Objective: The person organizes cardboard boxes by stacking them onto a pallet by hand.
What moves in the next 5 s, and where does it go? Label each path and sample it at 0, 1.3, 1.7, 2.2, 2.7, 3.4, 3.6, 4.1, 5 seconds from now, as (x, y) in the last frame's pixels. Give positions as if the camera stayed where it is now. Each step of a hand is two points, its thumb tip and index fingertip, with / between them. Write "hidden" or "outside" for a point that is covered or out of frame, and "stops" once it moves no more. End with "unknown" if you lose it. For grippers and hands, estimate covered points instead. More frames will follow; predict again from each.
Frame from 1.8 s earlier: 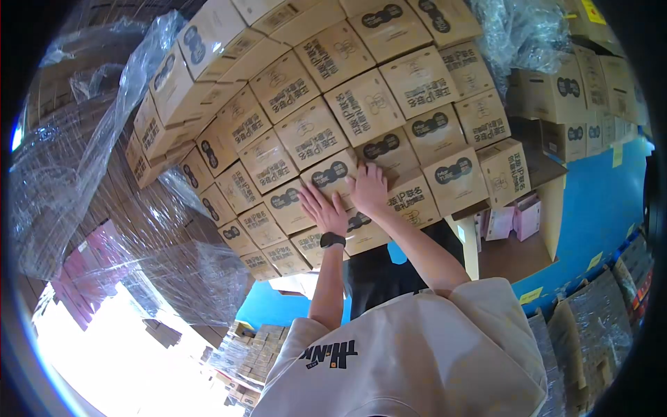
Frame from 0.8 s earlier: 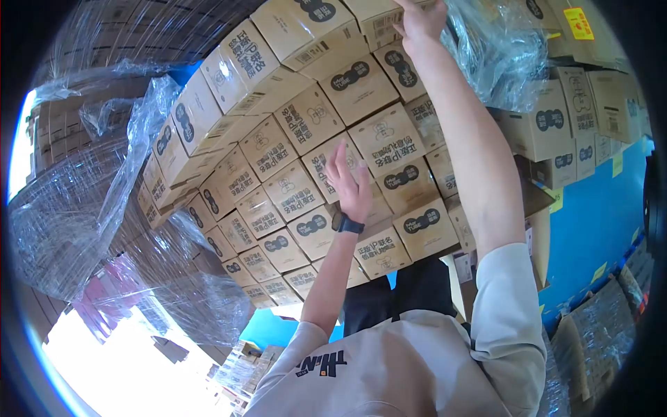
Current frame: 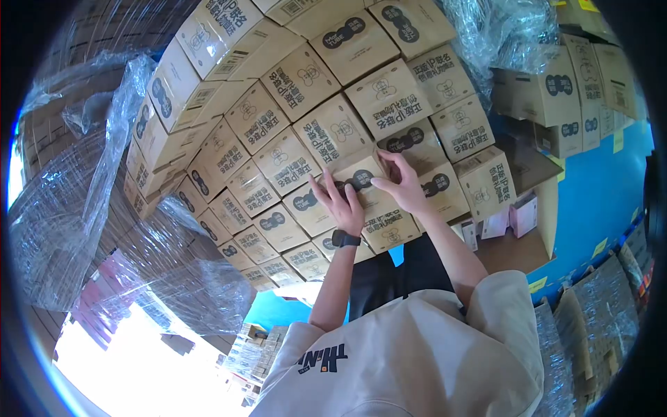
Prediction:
brown cardboard box with black logo: (295, 6) (295, 6) (295, 6) (295, 6) (295, 6) (295, 6) (295, 6) outside (422, 157)
left hand: (350, 186)/(326, 170) (363, 180)/(341, 160) (361, 181)/(340, 163) (358, 175)/(341, 161) (364, 176)/(344, 160) (387, 188)/(367, 167) (385, 187)/(367, 166) (386, 188)/(367, 167) (400, 154)/(385, 125)
right hand: (376, 181)/(381, 154) (370, 181)/(389, 153) (370, 190)/(386, 149) (377, 189)/(385, 148) (379, 185)/(384, 150) (418, 180)/(414, 165) (406, 134)/(410, 119) outside (433, 153)/(440, 125)

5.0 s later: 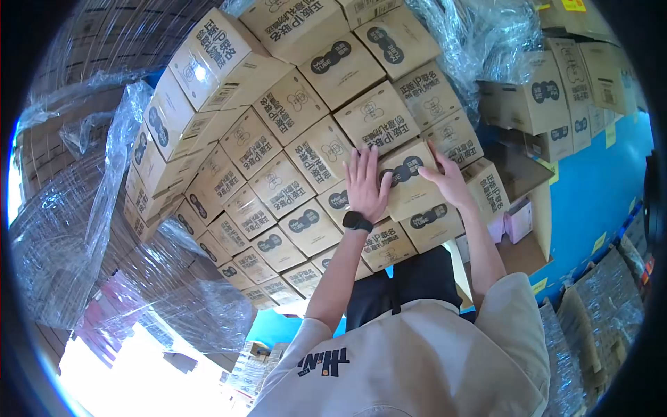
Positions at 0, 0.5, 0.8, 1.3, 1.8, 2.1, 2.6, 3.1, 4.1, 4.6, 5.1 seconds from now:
brown cardboard box with Chinese lettering: (216, 59) (216, 59) (216, 59) (213, 59) (316, 127) (446, 183) (456, 145) stops
brown cardboard box with black logo: (174, 118) (174, 118) (174, 118) (174, 118) (174, 118) (174, 118) (174, 118) (178, 113) (437, 96) (451, 85) (455, 71)
left hand: (389, 175)/(374, 148) (396, 176)/(378, 152) (394, 174)/(378, 150) (276, 168)/(259, 154) (270, 210)/(254, 196) (428, 204)/(413, 173) (375, 175)/(370, 159) (189, 158)/(155, 149) (417, 123)/(381, 98) (356, 181)/(337, 159) (365, 176)/(355, 156)
right hand: (421, 173)/(428, 144) (420, 161)/(426, 139) (417, 156)/(427, 133) (210, 61)/(272, 64) (345, 116)/(352, 91) (473, 173)/(476, 149) (472, 126)/(472, 117) (174, 115)/(222, 88) (448, 84)/(451, 64) (449, 68)/(451, 52) (453, 62)/(458, 43)

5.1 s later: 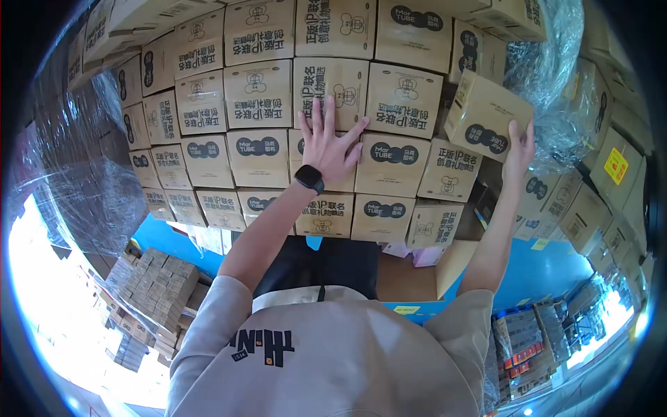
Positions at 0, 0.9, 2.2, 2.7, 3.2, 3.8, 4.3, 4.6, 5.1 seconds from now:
brown cardboard box with black logo: (489, 117) (451, 106) stops
brown cardboard box with black logo: (135, 13) (135, 13) (135, 13) (137, 8) (159, 196) (161, 203) stops
brown cardboard box with Chinese lettering: (99, 31) (99, 31) (99, 31) (99, 31) (99, 31) (99, 31) (99, 31) (109, 28) (145, 170)
left hand: (359, 143)/(365, 118) (429, 169)/(435, 145) (228, 164)/(216, 142) (154, 205)/(145, 194) (145, 209)/(146, 196) (135, 208)/(149, 208) (96, 186)/(100, 174) (70, 131)/(76, 112) (128, 202)/(132, 185)
right hand: (512, 121)/(524, 111) (503, 203)/(500, 192) (131, 39)/(185, 9) (143, 11)/(175, 0) (167, 220)/(178, 203) (171, 225)/(174, 208) (79, 86)/(105, 48) (98, 37)/(126, 21) (154, 193)/(173, 155)

